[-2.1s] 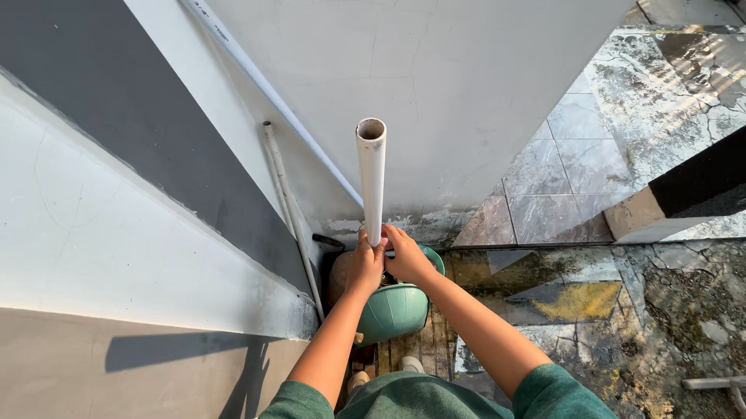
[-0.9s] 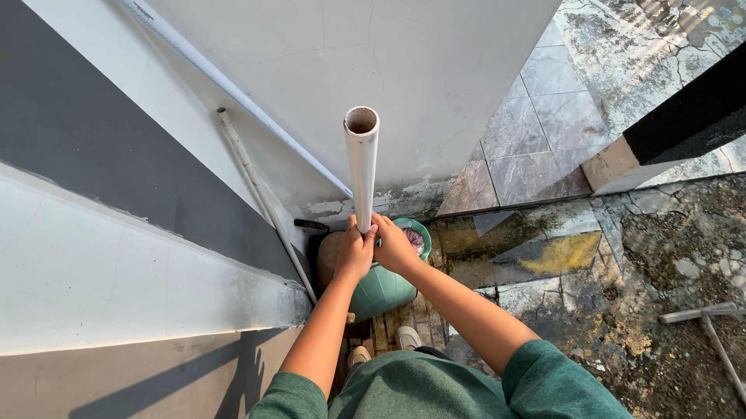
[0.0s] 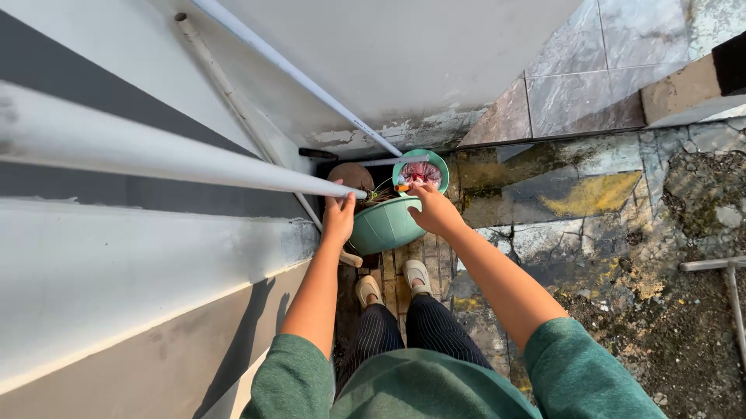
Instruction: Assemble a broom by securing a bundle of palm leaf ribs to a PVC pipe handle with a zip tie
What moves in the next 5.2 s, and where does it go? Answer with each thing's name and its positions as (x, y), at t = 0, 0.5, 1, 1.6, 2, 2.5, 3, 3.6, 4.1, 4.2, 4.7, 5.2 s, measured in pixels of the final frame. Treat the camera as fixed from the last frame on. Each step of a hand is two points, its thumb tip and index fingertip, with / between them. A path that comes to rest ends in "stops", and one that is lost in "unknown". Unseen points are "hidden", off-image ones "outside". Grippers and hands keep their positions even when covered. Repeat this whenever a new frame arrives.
palm rib broom with white PVC handle: (291, 183) (321, 163) (320, 177) (363, 141) (442, 157) (527, 222) (537, 333) (706, 379) outside outside outside outside
green plastic dustpan: (386, 226) (383, 222) (388, 236) (445, 257) (471, 313) (504, 375) outside outside outside outside outside outside
left hand: (352, 196)/(341, 184) (351, 173)/(347, 165) (354, 185)/(351, 180) (397, 177)/(394, 174) (459, 210)/(449, 201) (533, 277)/(521, 268) (593, 393)/(575, 394) outside outside outside outside outside
right hand: (410, 210)/(409, 195) (394, 210)/(394, 200) (390, 217)/(388, 213) (433, 229)/(444, 205) (443, 284)/(467, 224) (489, 333)/(533, 289) outside/(588, 412) outside outside outside outside outside

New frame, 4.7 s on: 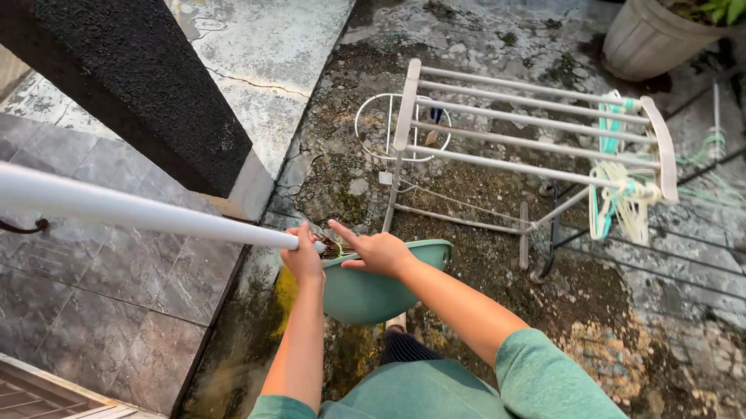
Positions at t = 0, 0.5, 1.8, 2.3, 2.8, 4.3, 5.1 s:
palm rib broom with white PVC handle: (245, 234) (262, 101) outside outside outside outside outside
green plastic dustpan: (373, 287) (347, 196) outside outside outside outside outside
left hand: (303, 224)/(307, 239) (307, 125)/(306, 132) outside outside outside outside outside
right hand: (344, 265)/(333, 226) (325, 178)/(336, 172) outside outside outside outside outside

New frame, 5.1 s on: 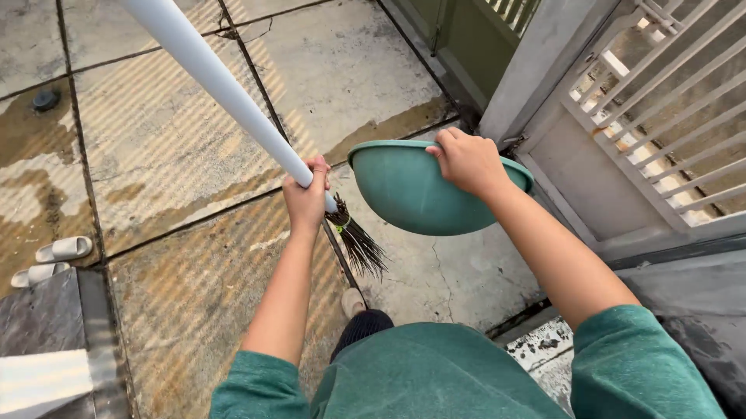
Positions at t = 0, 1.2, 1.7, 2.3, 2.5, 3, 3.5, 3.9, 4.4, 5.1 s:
palm rib broom with white PVC handle: (283, 155) outside outside outside outside outside outside outside outside outside
green plastic dustpan: (425, 190) outside outside outside outside outside outside outside outside outside
left hand: (323, 158)/(331, 173) outside outside outside outside outside outside outside outside outside
right hand: (432, 149)/(443, 144) outside outside outside outside outside outside outside outside outside

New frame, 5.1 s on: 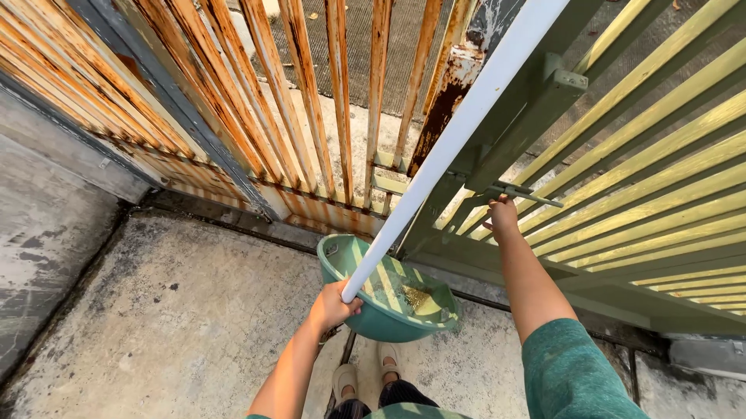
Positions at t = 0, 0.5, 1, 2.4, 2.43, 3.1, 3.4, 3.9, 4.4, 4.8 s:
palm rib broom with white PVC handle: (388, 235) (386, 245) (384, 249) (393, 282) (392, 282) (397, 281) (417, 295) (455, 282) (441, 253) (438, 257)
green plastic dustpan: (392, 293) (381, 303) (379, 311) (371, 304) (371, 304) (375, 298) (388, 312) (424, 337) (436, 340) (422, 340)
olive green folding metal gate: (589, 204) (589, 204) (589, 204) (589, 204) (589, 204) (589, 204) (589, 204) (589, 204) (589, 204) (618, 193)
left hand: (357, 302)/(361, 296) (353, 303)/(358, 289) (350, 304)/(354, 297) (368, 297)/(372, 292) (368, 296)/(374, 292) (374, 296)/(380, 292) (390, 308)/(394, 302) (399, 319)/(401, 309) (393, 321)/(395, 303) (386, 320)/(386, 305)
right hand: (491, 201)/(497, 197) (479, 211)/(492, 204) (449, 282)/(452, 282) (399, 256)/(403, 243) (400, 256)/(403, 242) (434, 250)/(438, 238) (432, 268)/(429, 256) (510, 232)/(526, 204) (509, 181)/(480, 151) (505, 166)/(482, 136)

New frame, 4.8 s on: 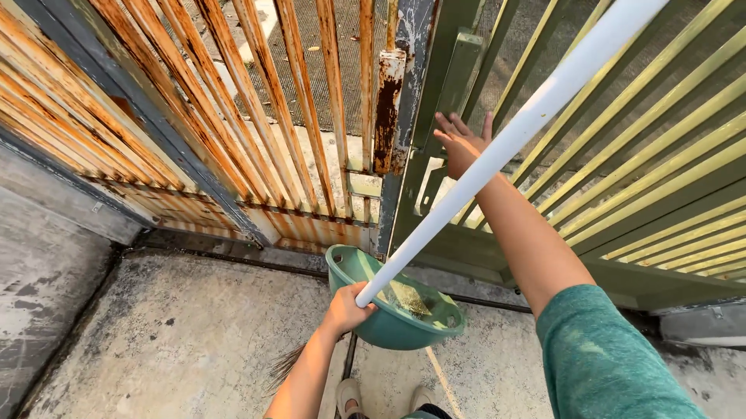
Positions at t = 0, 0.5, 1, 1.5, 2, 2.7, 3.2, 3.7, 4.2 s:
palm rib broom with white PVC handle: (414, 244) (458, 256) (517, 297) (653, 362) (630, 347) (663, 312) (740, 379) outside outside
green plastic dustpan: (399, 305) (425, 313) (450, 300) (459, 293) (473, 297) (508, 279) stops
olive green folding metal gate: (559, 169) outside stops
left hand: (373, 307)/(372, 294) (407, 306)/(404, 299) (457, 323)/(443, 305) (443, 317)/(437, 301) (437, 339)/(439, 315) (478, 332)/(477, 316) (530, 333)/(547, 292) (574, 370)/(589, 355) (594, 382)/(597, 369)
right hand: (459, 156)/(436, 133) (431, 279)/(428, 257) (494, 301)/(493, 295) (631, 348)/(635, 352) (611, 332)/(612, 335) (642, 299)/(642, 304) outside outside (685, 411)/(735, 418)

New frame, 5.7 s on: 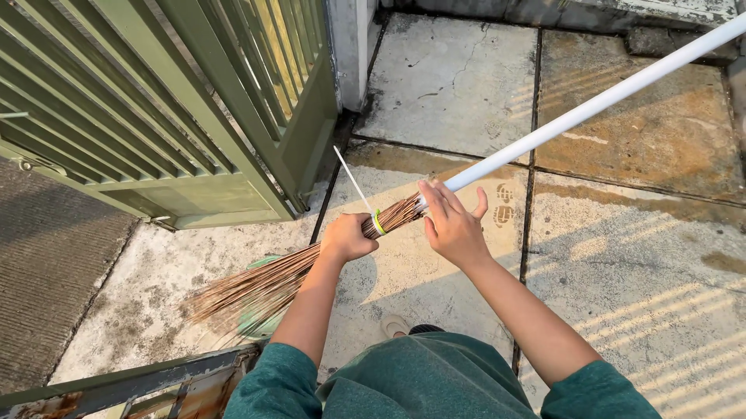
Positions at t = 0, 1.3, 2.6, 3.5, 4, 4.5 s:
palm rib broom with white PVC handle: (455, 184) (365, 212) (346, 231) (363, 227) (368, 224) (356, 241)
left hand: (375, 245)/(371, 234) (282, 154)/(282, 164) (295, 149)/(291, 161) (309, 139)/(299, 158) (317, 144)/(311, 144) (324, 160)/(328, 170)
right hand: (432, 216)/(421, 183) (373, 228)/(393, 224) (342, 229)/(347, 216) (352, 228)/(354, 211) (366, 220)/(362, 190) (357, 235)/(363, 219)

